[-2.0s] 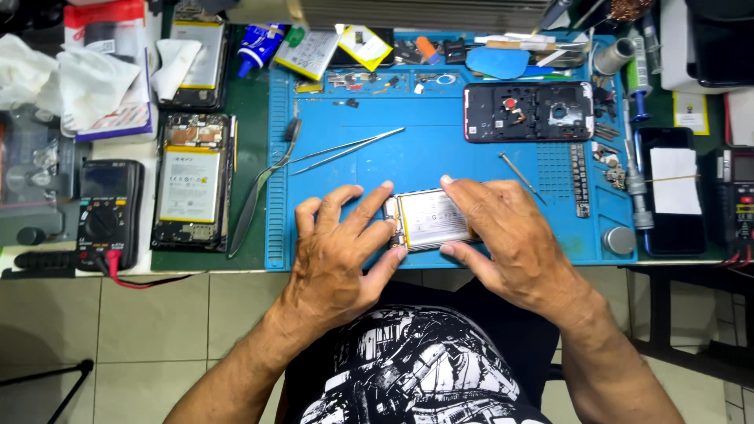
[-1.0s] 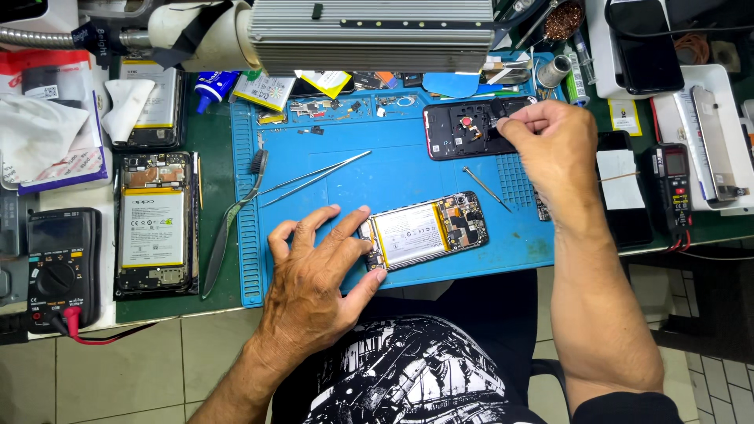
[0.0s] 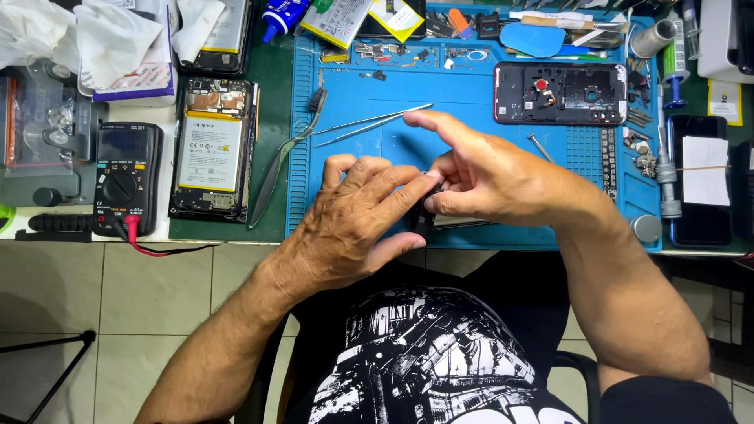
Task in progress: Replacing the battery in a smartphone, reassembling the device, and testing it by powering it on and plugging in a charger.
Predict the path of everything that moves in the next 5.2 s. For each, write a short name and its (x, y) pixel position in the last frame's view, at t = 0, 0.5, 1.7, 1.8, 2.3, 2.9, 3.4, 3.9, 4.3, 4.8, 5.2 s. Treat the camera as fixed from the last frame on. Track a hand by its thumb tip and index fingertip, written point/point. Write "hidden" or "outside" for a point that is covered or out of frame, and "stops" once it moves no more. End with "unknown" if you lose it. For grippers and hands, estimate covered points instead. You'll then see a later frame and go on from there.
opened smartphone with exposed battery: (477, 203) (474, 199) (469, 198) (470, 197) (471, 196) (469, 196) (467, 195) (470, 191) (472, 190) stops
narrow black speaker module: (426, 210) (416, 199) (415, 204) (415, 203) (415, 202) (414, 202) (412, 200) (412, 196) (415, 196) (415, 192) (416, 187)
left hand: (420, 236)/(431, 176) (420, 232)/(413, 173) (411, 217)/(408, 195) (416, 220)/(410, 192) (420, 222)/(404, 173) (420, 220)/(408, 174) (419, 221)/(413, 171) (418, 216)/(414, 172) (420, 211)/(413, 174) (422, 210)/(409, 180) (419, 208)/(405, 168)
right hand: (432, 201)/(403, 118) (433, 194)/(408, 120) (416, 180)/(409, 153) (416, 181)/(407, 152) (413, 181)/(402, 142) (413, 186)/(407, 136) (422, 184)/(418, 131) (448, 198)/(432, 188) (441, 197)/(419, 180) (443, 195)/(421, 179) (444, 187)/(427, 173)

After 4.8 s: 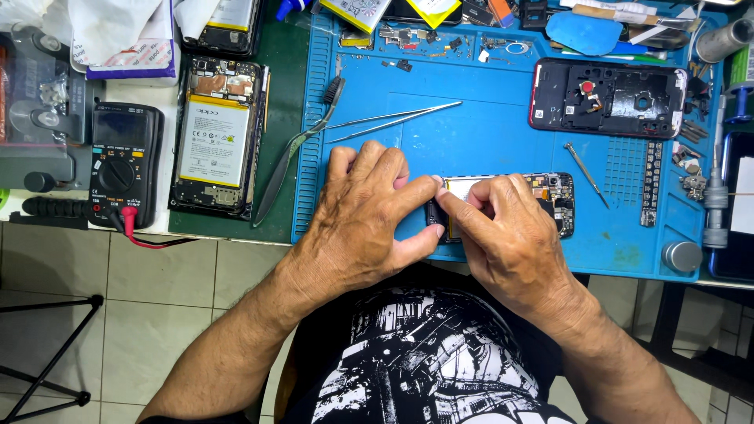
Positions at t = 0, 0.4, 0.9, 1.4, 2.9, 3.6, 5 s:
left hand: (441, 227)/(430, 194) (438, 227)/(426, 182) (437, 225)/(425, 181) (434, 223)/(425, 202) (439, 227)/(436, 205) (439, 226)/(435, 204) (441, 232)/(443, 202)
right hand: (464, 211)/(442, 192) (467, 203)/(450, 187) (459, 200)/(443, 181) (460, 204)/(437, 181) (464, 251)/(451, 234) (451, 257)/(447, 239) (469, 270)/(455, 249)

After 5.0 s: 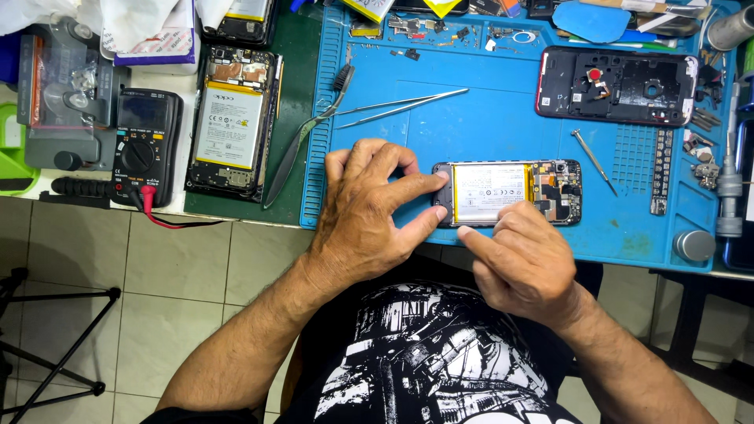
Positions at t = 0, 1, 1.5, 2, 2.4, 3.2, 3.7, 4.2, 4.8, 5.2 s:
opened smartphone with exposed battery: (507, 194) (507, 191) (505, 193) (505, 192) (505, 192) (526, 191) stops
red fingerprint sensor with flex cable: (594, 74) (594, 74) (594, 74) (594, 74) (590, 93) (580, 178) (562, 183) (559, 179) stops
left hand: (443, 210)/(444, 180) (447, 203)/(448, 178) (450, 200)/(453, 174) (448, 197)/(447, 172) (441, 196)/(439, 177) (574, 176)/(564, 177) (559, 179)/(550, 180) (552, 176)/(542, 182) (557, 183)/(540, 189) (555, 183)/(538, 189)
right hand: (470, 247)/(456, 227) (467, 228)/(455, 221) (633, 107)/(635, 94) (608, 85)/(620, 97) (605, 80)/(615, 73) (588, 179)/(585, 190) (579, 188)/(573, 194) (607, 192)/(601, 189) (573, 224)/(563, 214) (564, 228)/(555, 218)

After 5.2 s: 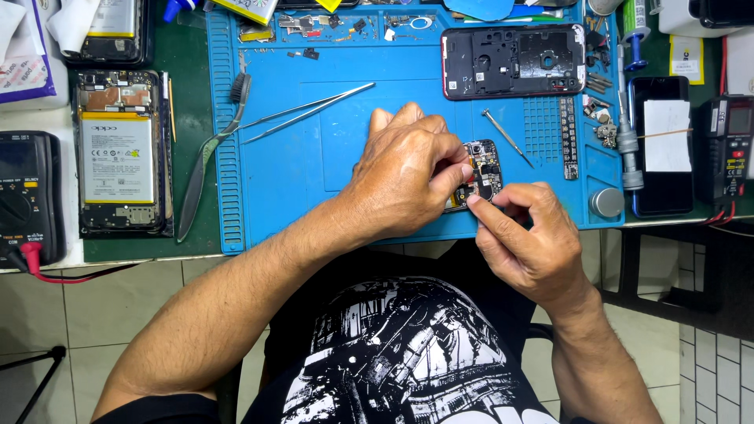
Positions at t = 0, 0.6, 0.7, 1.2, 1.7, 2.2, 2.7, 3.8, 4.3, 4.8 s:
right hand: (484, 212)/(473, 204) (473, 217)/(469, 205) (470, 218)/(467, 207) (463, 219)/(466, 207) (481, 216)/(470, 211) (476, 217)/(465, 212) (458, 217)/(457, 210) (474, 219)/(468, 201) (545, 147)/(537, 133) (472, 76)/(528, 56)

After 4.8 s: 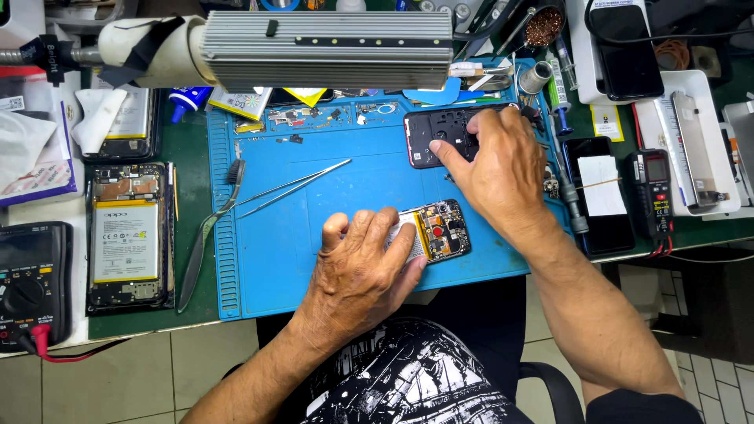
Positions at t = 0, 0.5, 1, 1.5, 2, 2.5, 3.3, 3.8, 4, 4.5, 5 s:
black plastic motherboard cover: (449, 134) (451, 132) (480, 110) (459, 219) (453, 233) (446, 228) stops
left hand: (420, 254)/(405, 230) (417, 257)/(401, 233) (413, 249)/(402, 231) (434, 249)/(421, 199) (453, 264)/(437, 210) (441, 256)/(426, 204) (448, 256)/(435, 206) (449, 259)/(430, 211) (451, 259)/(430, 211) stops
right hand: (434, 147)/(477, 130) (436, 145)/(476, 126) (484, 114)/(490, 98) (477, 217)/(477, 192) (474, 239)/(466, 215) (503, 218)/(490, 206) (473, 235)/(464, 219) (466, 234)/(462, 214) (467, 233)/(461, 213) (467, 229)/(460, 210) (463, 235)/(460, 213)

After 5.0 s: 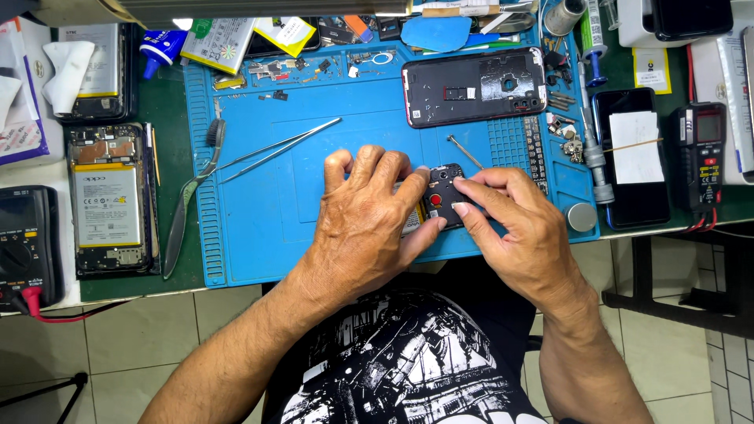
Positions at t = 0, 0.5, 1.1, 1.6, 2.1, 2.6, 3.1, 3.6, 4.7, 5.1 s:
gray precision screwdriver: (597, 165) (597, 165) (597, 165) (597, 165) (597, 165) (595, 167) (593, 170) (597, 178) (640, 154) (615, 161)
left hand: (447, 226)/(424, 182) (436, 216)/(426, 175) (448, 258)/(441, 215) (465, 261)/(448, 213) (462, 256)/(456, 219) (461, 259)/(456, 219) (459, 262)/(453, 218) stops
right hand: (461, 205)/(458, 180) (460, 210)/(456, 185) (465, 209)/(458, 182) (464, 209)/(457, 184) (482, 208)/(472, 182) (590, 174)/(622, 136) (593, 184)/(607, 149) (593, 191)/(592, 155) (631, 147)/(634, 151) (619, 143)/(611, 153)

